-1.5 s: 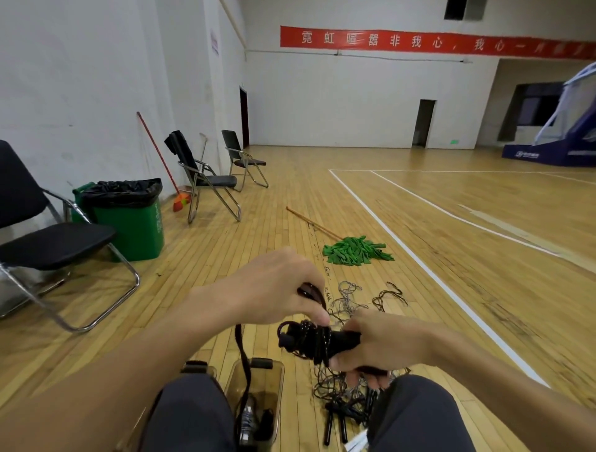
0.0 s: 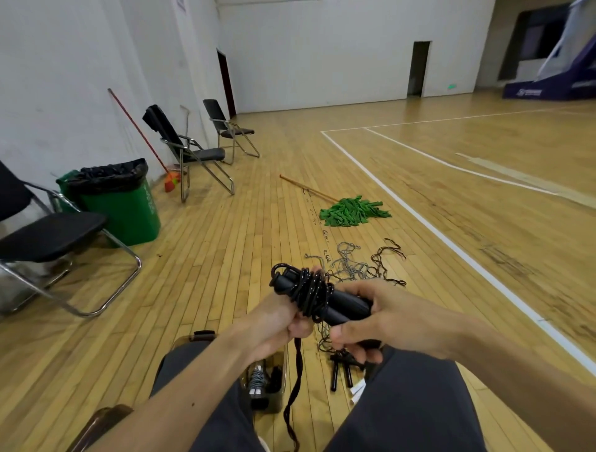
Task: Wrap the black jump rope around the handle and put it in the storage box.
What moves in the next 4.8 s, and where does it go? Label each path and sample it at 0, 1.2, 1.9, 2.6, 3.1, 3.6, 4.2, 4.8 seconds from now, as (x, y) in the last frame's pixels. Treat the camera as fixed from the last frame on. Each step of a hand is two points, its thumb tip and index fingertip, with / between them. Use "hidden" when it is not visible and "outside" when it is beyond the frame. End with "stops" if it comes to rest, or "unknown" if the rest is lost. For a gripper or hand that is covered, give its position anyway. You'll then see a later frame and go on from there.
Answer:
black jump rope with black handles: (317, 297) (334, 276) (305, 292) (284, 314) (284, 305) (292, 257) (302, 262) (306, 292)
left hand: (309, 296)/(321, 303) (336, 323)/(337, 308) (315, 286)/(307, 275) (311, 293)/(301, 282) (314, 270)/(299, 283) (292, 263)/(302, 279) (294, 275)/(301, 288) (293, 307)/(294, 306)
right hand: (328, 336)/(323, 319) (338, 302)/(344, 293) (314, 315)/(324, 315) (287, 326)/(324, 336) (287, 318)/(319, 328) (285, 263)/(305, 284) (296, 279)/(303, 281) (305, 305)/(310, 307)

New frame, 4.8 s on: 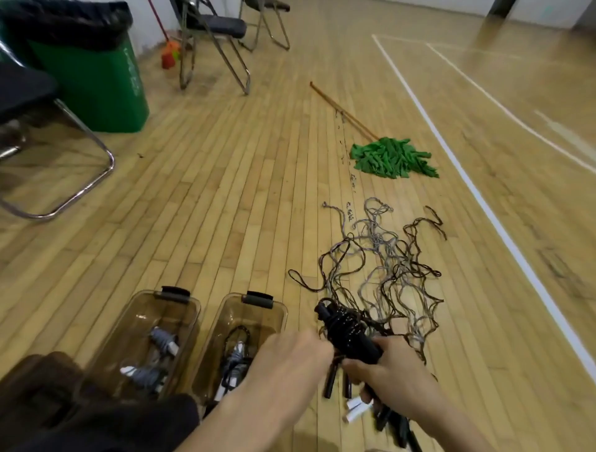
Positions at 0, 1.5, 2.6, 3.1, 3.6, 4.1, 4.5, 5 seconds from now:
black jump rope with black handles: (347, 333) (370, 329) (351, 405) (321, 415) (343, 337) (356, 326) (358, 347) (329, 433)
left hand: (320, 358)/(321, 353) (345, 334)/(349, 352) (370, 377)/(357, 374) (350, 372)/(349, 377) (332, 339)/(337, 361) (356, 366)/(357, 381) (359, 383)/(355, 384) (385, 410)/(352, 394)
right hand: (342, 361)/(349, 365) (373, 384)/(374, 373) (355, 434)/(361, 433) outside/(356, 445) (347, 395)/(351, 356) (354, 362)/(370, 341) (361, 383)/(368, 370) outside/(351, 448)

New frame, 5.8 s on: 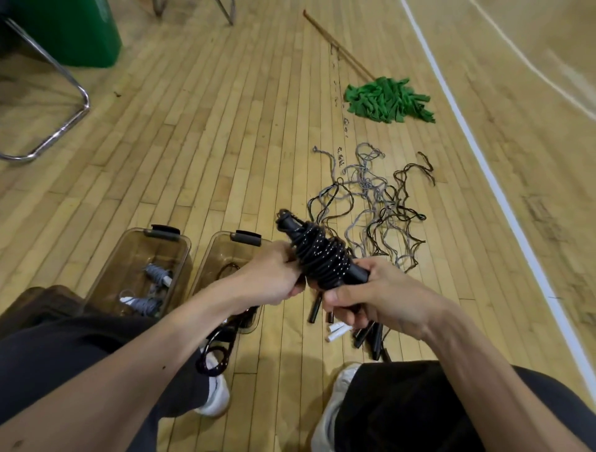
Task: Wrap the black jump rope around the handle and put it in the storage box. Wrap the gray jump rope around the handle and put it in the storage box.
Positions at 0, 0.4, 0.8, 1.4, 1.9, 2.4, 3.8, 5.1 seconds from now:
black jump rope with black handles: (322, 255) (343, 246) (337, 311) (313, 289) (238, 247) (235, 277) (244, 297) (244, 297)
gray jump rope with white handles: (339, 330) (339, 330) (339, 330) (339, 330) (339, 330) (339, 330) (350, 317) (592, 244)
left hand: (310, 262)/(308, 280) (326, 290)/(322, 303) (325, 301)/(327, 304) (314, 271)/(314, 284) (212, 237)/(248, 264) (234, 274)/(232, 291) (335, 326)/(344, 318) (552, 199)/(501, 178)
right hand: (321, 304)/(325, 296) (331, 279)/(337, 280) (330, 338)/(334, 335) (326, 352)/(316, 341) (227, 262)/(224, 278) (218, 290)/(221, 301) (344, 322)/(346, 328) (540, 161)/(533, 195)

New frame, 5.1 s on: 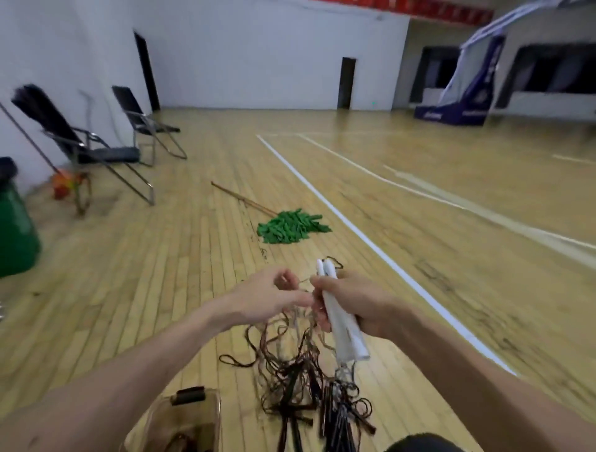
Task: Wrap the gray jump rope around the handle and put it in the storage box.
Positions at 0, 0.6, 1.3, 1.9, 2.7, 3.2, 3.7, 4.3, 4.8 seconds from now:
gray jump rope with white handles: (339, 312) hidden hidden (322, 174) (302, 278) (269, 255) hidden hidden hidden

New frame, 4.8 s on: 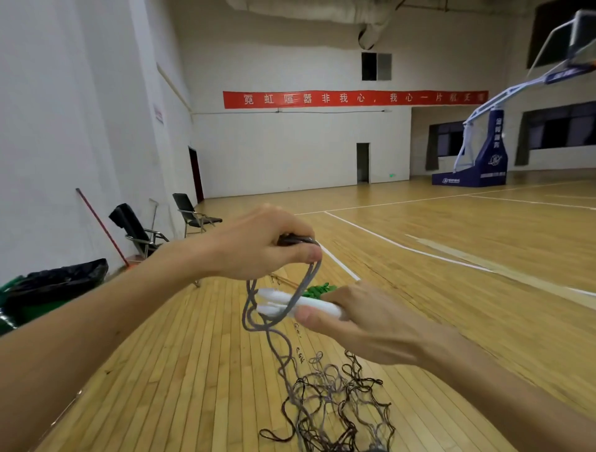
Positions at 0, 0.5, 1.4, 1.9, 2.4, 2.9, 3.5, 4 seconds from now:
gray jump rope with white handles: (293, 304) (324, 268) (274, 414) (300, 423) (337, 327) (325, 365) (304, 440) (310, 422)
left hand: (325, 248)/(310, 262) (308, 281)/(300, 314) (316, 414)/(295, 381) (320, 384)/(314, 383) (309, 348)/(312, 396) (318, 401)/(299, 407) (330, 395)/(321, 405) (302, 409)/(312, 415)
right hand: (294, 312)/(335, 333) (339, 262)/(343, 319) (297, 405)/(341, 410) (320, 426)/(339, 429) (343, 358)/(367, 393) (327, 372)/(361, 394) outside (311, 434)/outside

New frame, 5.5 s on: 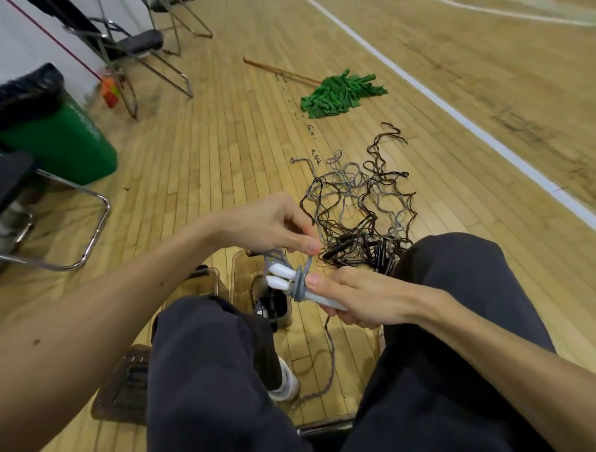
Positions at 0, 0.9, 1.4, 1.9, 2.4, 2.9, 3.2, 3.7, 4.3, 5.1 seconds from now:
gray jump rope with white handles: (300, 284) (317, 181) (329, 178) (339, 192) (302, 267) (310, 237) (320, 217) (330, 219) (326, 243) (308, 288)
left hand: (326, 247)/(318, 257) (310, 181)/(322, 189) (317, 204)/(324, 206) (323, 211)/(316, 223) (321, 229)/(319, 241) (316, 238)/(315, 242) (317, 229)/(331, 230) (328, 234)/(336, 245) (322, 248)/(309, 260) (343, 263)/(336, 262)
right hand: (302, 271)/(328, 310) (310, 207)/(325, 214) (320, 198)/(329, 210) (335, 218)/(342, 224) (316, 292)/(336, 290) (314, 269)/(333, 271) (319, 242)/(331, 248) (329, 241)/(336, 247) (327, 260)/(340, 269) (320, 309)/(335, 317)

